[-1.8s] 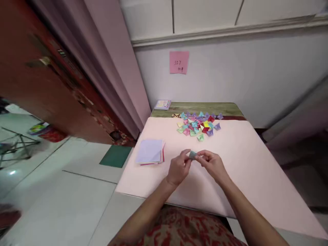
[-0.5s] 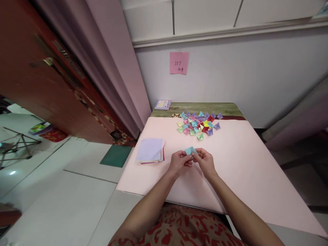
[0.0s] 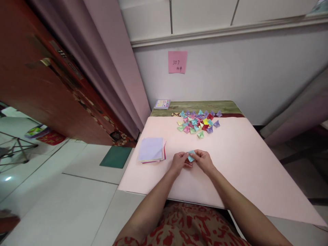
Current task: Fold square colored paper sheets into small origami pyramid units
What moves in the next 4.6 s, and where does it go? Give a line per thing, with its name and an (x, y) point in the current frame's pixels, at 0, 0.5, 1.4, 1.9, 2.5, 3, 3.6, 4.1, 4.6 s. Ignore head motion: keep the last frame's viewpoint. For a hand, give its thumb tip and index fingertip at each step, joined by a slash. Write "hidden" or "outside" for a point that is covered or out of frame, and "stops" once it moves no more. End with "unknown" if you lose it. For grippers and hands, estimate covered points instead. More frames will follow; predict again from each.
light blue origami piece: (191, 156) (189, 156) (189, 155) (190, 155) (190, 156) (191, 161) (189, 156) (191, 160) (194, 163)
left hand: (192, 153)/(191, 158) (194, 159)/(191, 159) (193, 158)/(191, 158) (192, 159)/(191, 157) (190, 158)/(189, 155) (191, 158)/(190, 161) (192, 160)/(189, 160) (194, 165)/(193, 158) (194, 167)/(192, 163)
right hand: (191, 154)/(190, 155) (190, 154)/(190, 157) (193, 158)/(191, 158) (192, 159)/(191, 153) (192, 158)/(192, 158) (193, 157)/(193, 160) (194, 157)/(192, 153) (194, 160)/(193, 158) (196, 163)/(196, 163)

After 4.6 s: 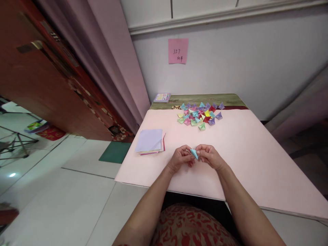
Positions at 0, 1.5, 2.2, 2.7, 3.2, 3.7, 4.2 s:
light blue origami piece: (194, 153) (191, 149) (192, 147) (191, 147) (191, 147) (192, 152) (193, 149)
left hand: (194, 156)/(192, 153) (193, 149)/(189, 145) (194, 149)/(192, 150) (192, 149)/(192, 150) (190, 147)/(192, 151) (195, 154)/(192, 156) (191, 148)/(189, 148)
right hand: (196, 153)/(196, 153) (194, 149)/(194, 147) (196, 149)/(194, 149) (194, 151)/(194, 145) (194, 150)/(194, 148) (194, 150)/(194, 146) (196, 146)/(195, 146)

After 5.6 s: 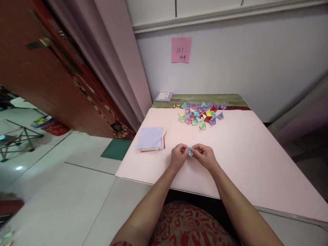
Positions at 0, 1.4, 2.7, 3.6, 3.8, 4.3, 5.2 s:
left hand: (189, 149)/(189, 151) (191, 150)/(189, 146) (191, 151)/(189, 151) (182, 145)/(181, 141) (185, 147)/(187, 144) (185, 148)/(187, 147) (181, 149)/(185, 149)
right hand: (191, 150)/(191, 150) (192, 150)/(194, 147) (192, 150)/(190, 150) (192, 149)/(192, 148) (194, 147)/(193, 146) (192, 149)/(190, 148) (198, 150)/(193, 149)

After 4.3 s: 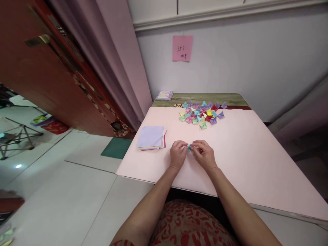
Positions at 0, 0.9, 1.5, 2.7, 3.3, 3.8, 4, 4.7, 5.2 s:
light blue origami piece: (189, 148) (189, 148) (189, 148) (191, 145) (191, 145) (190, 145) (191, 144) (185, 121) (185, 116)
left hand: (186, 147)/(188, 145) (181, 148)/(186, 147) (183, 149)/(188, 148) (188, 146)/(189, 149) (187, 145)/(189, 147) (187, 147)/(189, 147) (187, 146)/(188, 147) (183, 125)/(184, 122) (187, 129)/(180, 119)
right hand: (192, 148)/(191, 146) (198, 149)/(193, 148) (196, 150)/(192, 151) (193, 149)/(191, 149) (193, 150)/(191, 150) (193, 150)/(191, 151) (193, 150)/(191, 151) (198, 145)/(197, 139) (198, 143)/(198, 141)

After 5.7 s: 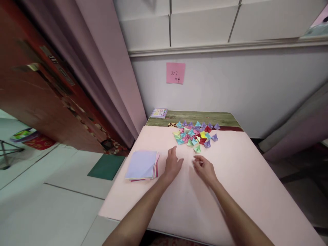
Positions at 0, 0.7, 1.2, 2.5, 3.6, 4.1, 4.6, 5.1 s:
lavender paper sheet: (141, 165) (141, 165) (143, 165) (152, 166) (188, 169) (188, 166) (190, 173) (187, 168)
left hand: (181, 158)/(178, 147) (150, 176)/(148, 169) (152, 176)/(152, 171) (152, 177)/(156, 176) (175, 169)/(164, 152) (179, 167)/(176, 151) (179, 170)/(180, 169) (189, 167)/(187, 164)

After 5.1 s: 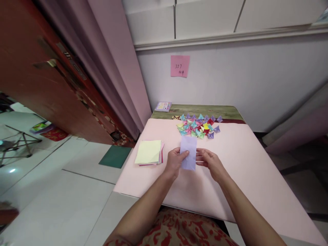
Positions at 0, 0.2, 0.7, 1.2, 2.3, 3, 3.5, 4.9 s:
lavender paper sheet: (188, 153) (193, 157) (195, 161) (192, 162) (192, 163) (186, 150) (190, 152) (191, 152)
left hand: (190, 151)/(188, 150) (195, 156)/(193, 154) (193, 154)/(192, 148) (189, 151)/(191, 150) (193, 158)/(189, 152) (184, 149)/(183, 149) (187, 151)/(187, 150) (190, 156)/(189, 154)
right hand: (202, 147)/(198, 148) (197, 153)/(196, 154) (197, 151)/(198, 151) (194, 150)/(196, 152) (194, 153)/(195, 153) (203, 152)/(201, 143) (196, 156)/(193, 152) (196, 158)/(197, 151)

